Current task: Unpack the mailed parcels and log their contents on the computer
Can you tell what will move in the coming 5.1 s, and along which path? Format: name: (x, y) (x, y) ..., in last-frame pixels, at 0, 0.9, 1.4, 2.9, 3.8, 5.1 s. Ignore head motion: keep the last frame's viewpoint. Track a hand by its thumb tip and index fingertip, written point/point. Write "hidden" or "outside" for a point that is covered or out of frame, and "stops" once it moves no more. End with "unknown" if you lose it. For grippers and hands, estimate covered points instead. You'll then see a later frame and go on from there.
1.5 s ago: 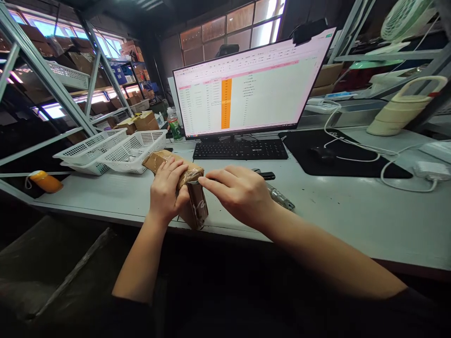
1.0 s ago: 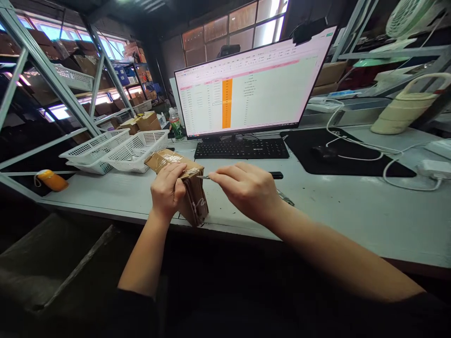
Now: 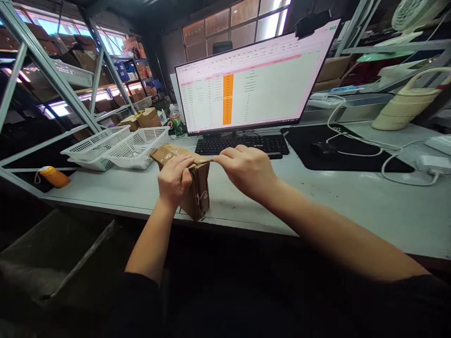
brown cardboard shipping box: (186, 179) (187, 180) (181, 181) (193, 188) (191, 192) (183, 192)
slim black utility knife: (243, 158) (250, 180) (230, 178) hidden (260, 196) hidden
left hand: (185, 170)/(195, 161) (187, 173)/(192, 159) (152, 148)/(155, 143) (187, 198)/(206, 171) (205, 216)/(200, 172) (181, 202)/(178, 186)
right hand: (223, 161)/(216, 164) (239, 168)/(229, 167) (214, 173)/(214, 162) (225, 209)/(212, 205) (217, 199)/(210, 195) (286, 173)/(286, 173)

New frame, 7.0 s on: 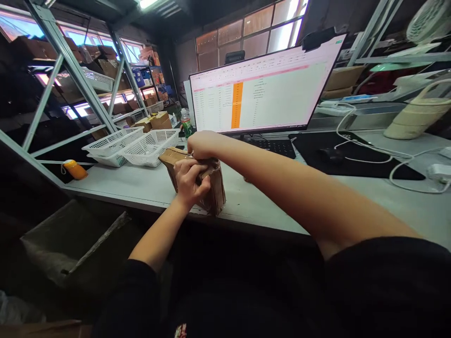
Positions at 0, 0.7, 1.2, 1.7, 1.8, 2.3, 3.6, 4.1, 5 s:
brown cardboard shipping box: (197, 180) (198, 182) (166, 173) (177, 172) (179, 170) (191, 179) (197, 179) (198, 173) (207, 172)
slim black utility knife: hidden (328, 190) (328, 190) (291, 153) (257, 147) hidden hidden hidden (309, 183)
left hand: (206, 175)/(207, 170) (191, 168)/(189, 145) (155, 178)/(148, 160) (166, 181)/(164, 173) (167, 180)/(164, 173) (186, 183)/(178, 178) (176, 170)/(177, 153) (180, 158)/(186, 152) (180, 197)/(171, 176)

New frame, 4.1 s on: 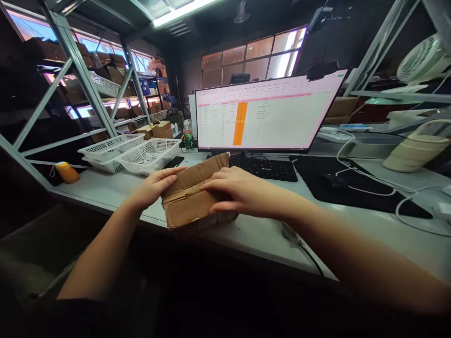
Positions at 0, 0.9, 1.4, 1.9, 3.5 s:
brown cardboard shipping box: (199, 195) (210, 198) (217, 215) (208, 206) (198, 209)
left hand: (181, 177)/(187, 170) (177, 228)/(169, 199) unknown
right hand: (207, 208)/(200, 190) (241, 169)/(225, 164) (256, 171)/(251, 168) (229, 202)/(214, 192) (216, 223)/(207, 216)

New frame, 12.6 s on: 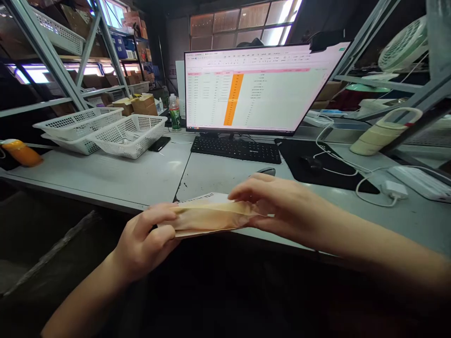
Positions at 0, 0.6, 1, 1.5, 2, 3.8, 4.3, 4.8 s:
cream and white product carton: (208, 216) (208, 227) (204, 222) (202, 222) (200, 218) (198, 202) (194, 208) (181, 204)
orange item in translucent pouch: (211, 217) (234, 197) (243, 182) (248, 177) (242, 178) (374, 90) (332, 97) (249, 153)
left hand: (176, 228)/(173, 237) (174, 238)/(172, 250) (179, 234)/(181, 246) (180, 239)/(182, 248) (178, 232)/(179, 237) (161, 222)/(158, 230) (174, 217)/(155, 222) (174, 214)/(153, 218)
right hand: (239, 216)/(235, 207) (262, 197)/(270, 204) (262, 188)/(263, 186) (267, 180)/(264, 175) (264, 182)/(261, 177) (353, 136)/(369, 116) (332, 141)/(316, 125) (285, 165)/(286, 154)

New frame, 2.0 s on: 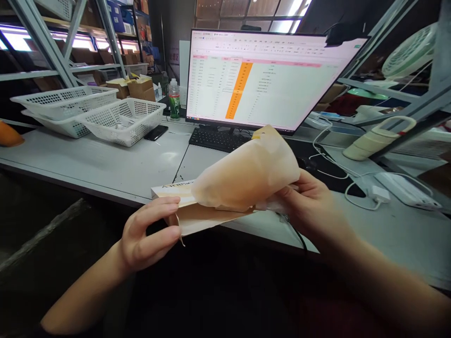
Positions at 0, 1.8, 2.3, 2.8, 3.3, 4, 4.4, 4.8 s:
cream and white product carton: (201, 214) (197, 196) (194, 203) (180, 198) (186, 190) (190, 190) (190, 188) (194, 184)
orange item in translucent pouch: (247, 174) (443, 75) (379, 83) (268, 146) (231, 122) (207, 136) (194, 132) (196, 155)
left hand: (175, 227)/(178, 234) (157, 215)/(153, 225) (171, 210)/(152, 217) (172, 208)/(150, 212) (162, 191)/(144, 182) (155, 185)/(161, 185) (149, 185)/(151, 186) (158, 181)/(160, 183)
right hand: (271, 180)/(266, 174) (401, 133)/(424, 109) (370, 138)/(347, 118) (316, 162)/(312, 150) (272, 131)/(264, 124) (244, 129)/(239, 123) (238, 126)/(231, 130) (224, 149)/(222, 153)

